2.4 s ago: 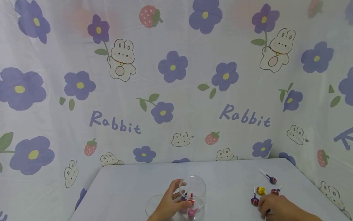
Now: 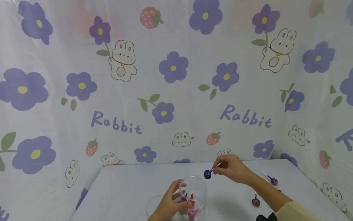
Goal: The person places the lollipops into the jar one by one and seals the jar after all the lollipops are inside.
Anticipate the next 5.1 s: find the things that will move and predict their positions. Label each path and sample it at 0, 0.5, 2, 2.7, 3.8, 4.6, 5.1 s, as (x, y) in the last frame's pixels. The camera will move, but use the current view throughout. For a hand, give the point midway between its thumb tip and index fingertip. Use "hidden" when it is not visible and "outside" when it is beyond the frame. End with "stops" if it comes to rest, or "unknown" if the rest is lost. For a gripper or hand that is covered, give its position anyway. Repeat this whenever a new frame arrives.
purple lollipop: (207, 174) (195, 181) (201, 202) stops
pink lollipop: hidden (283, 201) (283, 201) (283, 201) (283, 201) (283, 201) (270, 194)
right hand: (213, 164) (200, 169) (211, 171) (239, 176) (271, 203) (269, 190) (268, 177)

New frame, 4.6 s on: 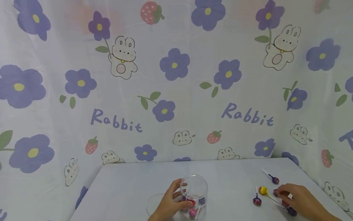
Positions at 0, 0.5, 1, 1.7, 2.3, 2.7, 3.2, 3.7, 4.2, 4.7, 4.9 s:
pink lollipop: (285, 202) (272, 193) (249, 185) (220, 177) (201, 176) (191, 182) (189, 187) (196, 195) stops
right hand: (270, 189) (269, 176) (252, 169) (225, 161) (208, 160) (197, 165) (192, 167) (195, 168) (203, 168) (222, 169) (229, 170)

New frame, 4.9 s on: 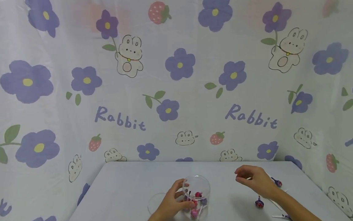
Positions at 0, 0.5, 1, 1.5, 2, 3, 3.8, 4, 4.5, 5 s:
purple lollipop: (292, 214) (292, 214) (290, 215) (289, 217) (288, 218) (246, 192) (211, 177) (205, 178) (196, 184) (196, 200)
right hand: (232, 171) (249, 181) (263, 201) (265, 206) (266, 196) (250, 175) (218, 161) (212, 162) (202, 167) (199, 168)

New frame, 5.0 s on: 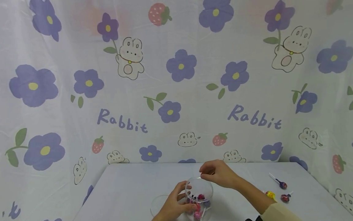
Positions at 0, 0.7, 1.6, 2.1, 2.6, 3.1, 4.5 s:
yellow lollipop: (270, 195) (270, 195) (270, 195) (270, 195) (270, 195) (269, 197) (259, 180)
right hand: (201, 169) (213, 169) (247, 174) (260, 183) (270, 194) (273, 199) (264, 178)

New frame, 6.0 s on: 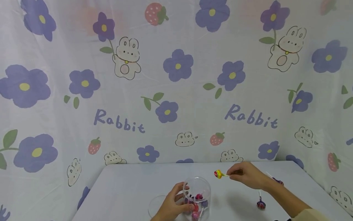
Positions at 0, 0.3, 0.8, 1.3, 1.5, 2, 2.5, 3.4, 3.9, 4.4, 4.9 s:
yellow lollipop: (218, 174) (212, 174) (202, 177) (187, 201) stops
purple and red lollipop: (261, 204) (261, 204) (261, 204) (261, 204) (261, 204) (261, 204) (261, 204) (261, 204) (261, 204) (256, 201) (251, 192)
right hand: (226, 170) (220, 170) (211, 172) (201, 173) (201, 173) (206, 174) (226, 174) (253, 179) (256, 188) (257, 189) (255, 183)

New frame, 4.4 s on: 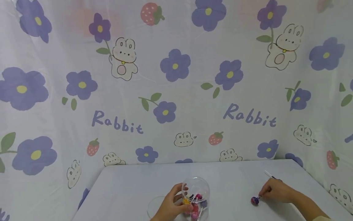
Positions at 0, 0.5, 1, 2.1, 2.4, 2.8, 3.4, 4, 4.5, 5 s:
purple and red lollipop: (255, 201) (249, 191) (237, 185) (201, 178) (196, 200) stops
right hand: (256, 188) (254, 182) (242, 176) (210, 169) (202, 170) (203, 172) (221, 169) (253, 167) (273, 174) (275, 182)

